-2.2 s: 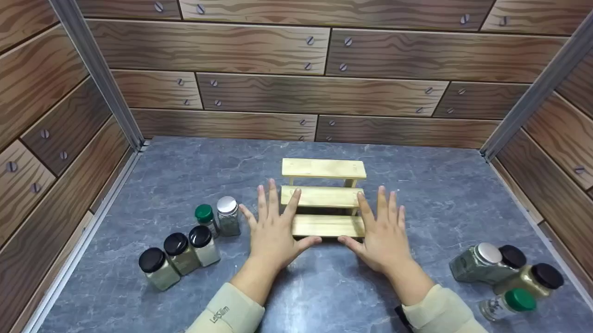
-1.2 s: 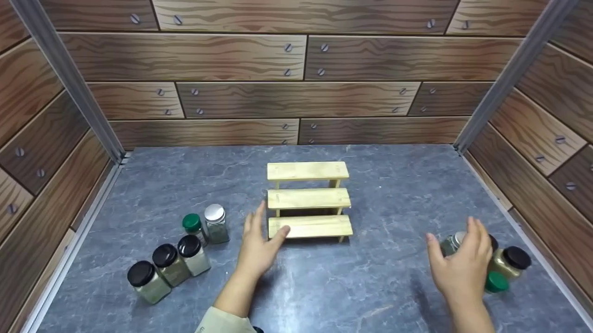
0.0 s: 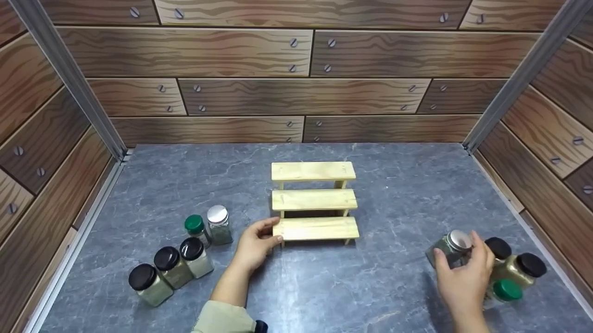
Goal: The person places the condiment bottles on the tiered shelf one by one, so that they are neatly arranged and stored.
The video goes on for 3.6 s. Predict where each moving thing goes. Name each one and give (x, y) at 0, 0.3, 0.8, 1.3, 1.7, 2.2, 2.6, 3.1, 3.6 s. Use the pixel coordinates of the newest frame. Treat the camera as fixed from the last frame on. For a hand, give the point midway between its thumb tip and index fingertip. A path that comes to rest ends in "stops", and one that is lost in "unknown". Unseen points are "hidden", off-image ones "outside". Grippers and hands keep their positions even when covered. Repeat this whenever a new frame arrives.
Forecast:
silver-capped herb jar: (449, 249) (447, 246) (440, 242) (426, 233) (390, 191) (324, 158) (291, 152) (283, 154) (280, 155)
right hand: (461, 244) (460, 244) (454, 241) (436, 231) (399, 192) (336, 160) (305, 152) (296, 153) (298, 154)

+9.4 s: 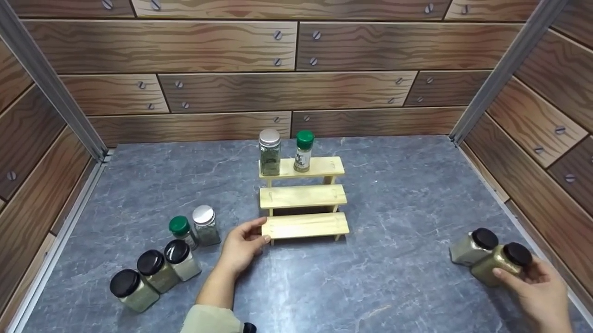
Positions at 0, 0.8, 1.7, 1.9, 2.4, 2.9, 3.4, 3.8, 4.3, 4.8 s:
tall black-capped jar of tan powder: (500, 264) (542, 211) (346, 144) (335, 147) stops
black-capped jar of white powder: (473, 246) (473, 246) (473, 246) (473, 246) (473, 246) (473, 246) (473, 246) (473, 248) (472, 246) (427, 211)
right hand: (506, 263) (539, 208) (357, 143) (346, 146) (342, 147) (359, 144) (488, 177) (477, 230) (472, 244) (427, 210)

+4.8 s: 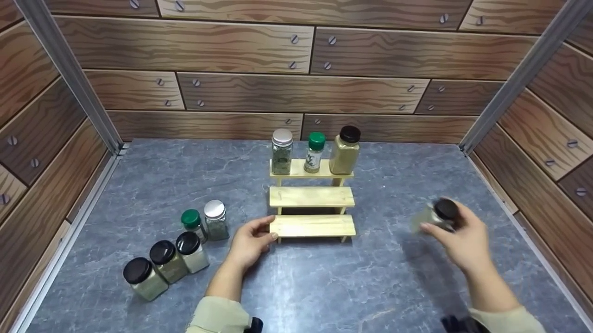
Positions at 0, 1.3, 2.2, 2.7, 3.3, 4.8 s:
black-capped jar of white powder: (435, 216) (282, 181) stops
black-capped jar of white powder: (193, 252) (193, 252) (193, 252) (193, 252) (193, 252) (216, 251)
left hand: (285, 229) (285, 229) (285, 229) (285, 229) (281, 234) (226, 243)
right hand: (435, 217) (288, 183) (345, 201) (360, 223) (355, 225) (355, 226)

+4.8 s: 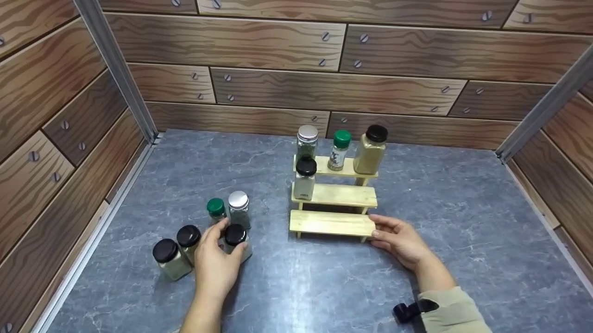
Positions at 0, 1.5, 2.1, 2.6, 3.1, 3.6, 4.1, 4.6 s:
black-capped jar of white powder: (237, 240) (345, 182) stops
silver-capped herb jar: (239, 209) (239, 209) (239, 209) (239, 209) (239, 209) (253, 208) (260, 212) (357, 200)
left hand: (247, 233) (353, 184) (343, 178) (304, 195) (260, 204) (262, 211) (271, 211) (367, 201)

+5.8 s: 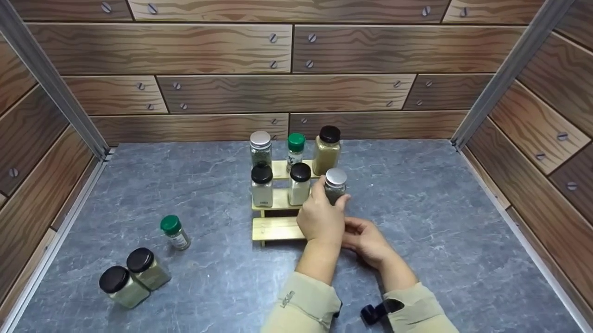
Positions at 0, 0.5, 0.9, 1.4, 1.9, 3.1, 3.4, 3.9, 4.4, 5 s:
small green-capped spice bottle: (175, 232) (175, 232) (175, 232) (175, 232) (175, 232) (181, 226) (207, 217) (252, 216) (257, 214) (259, 217)
left hand: (343, 190) (337, 197) (332, 202) (331, 207) (293, 208) (198, 226) (223, 218) (265, 218) (268, 217) (146, 243)

